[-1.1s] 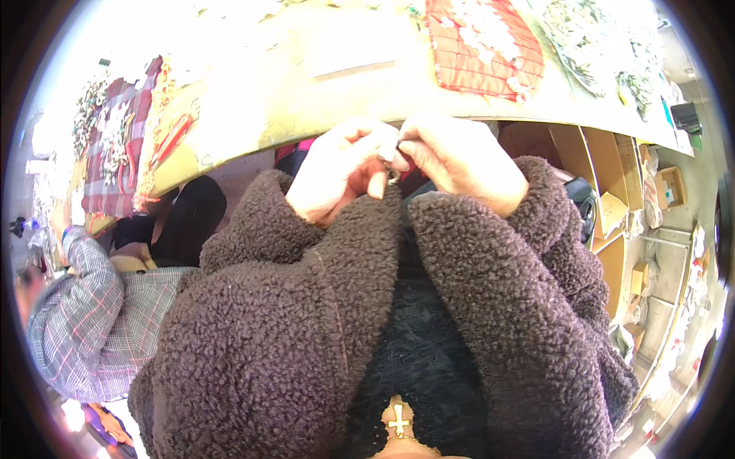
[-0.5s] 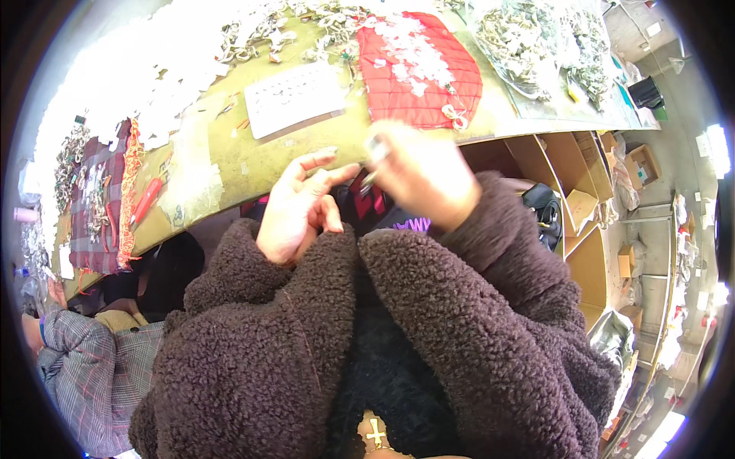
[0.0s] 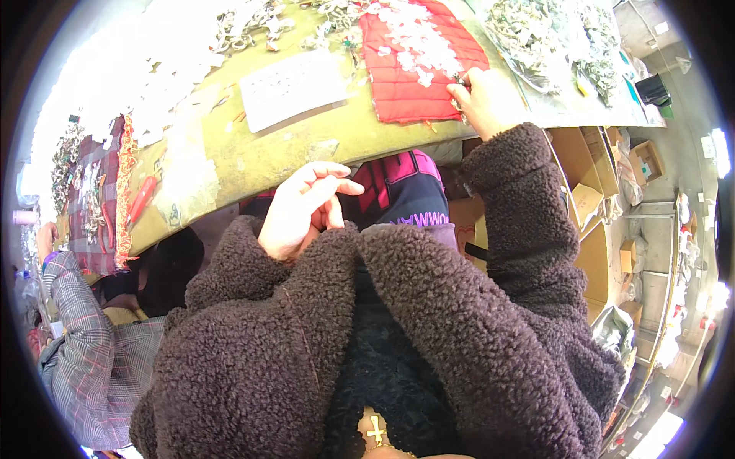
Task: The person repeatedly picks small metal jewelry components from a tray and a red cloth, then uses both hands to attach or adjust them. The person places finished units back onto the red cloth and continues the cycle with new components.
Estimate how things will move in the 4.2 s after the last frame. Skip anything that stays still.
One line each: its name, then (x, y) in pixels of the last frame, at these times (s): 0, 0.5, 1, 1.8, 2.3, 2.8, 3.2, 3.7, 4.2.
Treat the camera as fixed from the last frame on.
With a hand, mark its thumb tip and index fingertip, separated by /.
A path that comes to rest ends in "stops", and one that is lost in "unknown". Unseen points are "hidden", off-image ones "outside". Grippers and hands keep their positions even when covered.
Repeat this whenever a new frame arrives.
metal jewelry piece with clasp: (462, 85) (337, 178) (297, 196) (297, 172) (262, 179) (269, 208) (266, 213) (272, 218) (279, 224)
left hand: (330, 178)/(343, 172) (332, 182)/(334, 181) (286, 198)/(290, 194) (150, 133)/(148, 122) (237, 156)/(251, 140) (244, 185)/(248, 169) (241, 190)/(244, 177) (241, 190)/(244, 175) (258, 194)/(254, 176)
right hand: (457, 85)/(473, 85) (345, 184)/(339, 171) (308, 205)/(295, 189) (292, 149)/(290, 144) (251, 144)/(248, 152) (253, 174)/(247, 185) (248, 182)/(245, 185) (258, 180)/(257, 190) (264, 191)/(267, 187)

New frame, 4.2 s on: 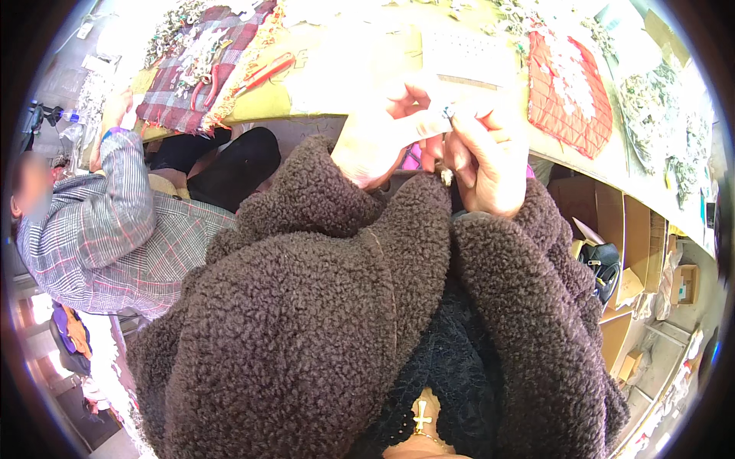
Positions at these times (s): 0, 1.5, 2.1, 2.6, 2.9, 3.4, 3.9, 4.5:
metal jewelry piece with clasp: (446, 154) (441, 136) (420, 114) (405, 98) (409, 75) (401, 82) (408, 77) (401, 76)
tiny jewelry component: hidden hidden hidden hidden (449, 71) (437, 56) hidden hidden
left hand: (442, 118)/(439, 104) (433, 113)/(439, 123) (357, 66)/(365, 59) (384, 67)/(399, 72) (371, 52)/(391, 55) (375, 57)/(398, 56) (396, 73)/(411, 75) (386, 69)/(403, 72)
right hand: (456, 117)/(453, 117) (446, 127)/(451, 124) (486, 50)/(482, 40) (462, 61)/(461, 54) (459, 78)/(463, 70) (442, 65)/(445, 54) (417, 69)/(417, 55) (423, 77)/(420, 60)

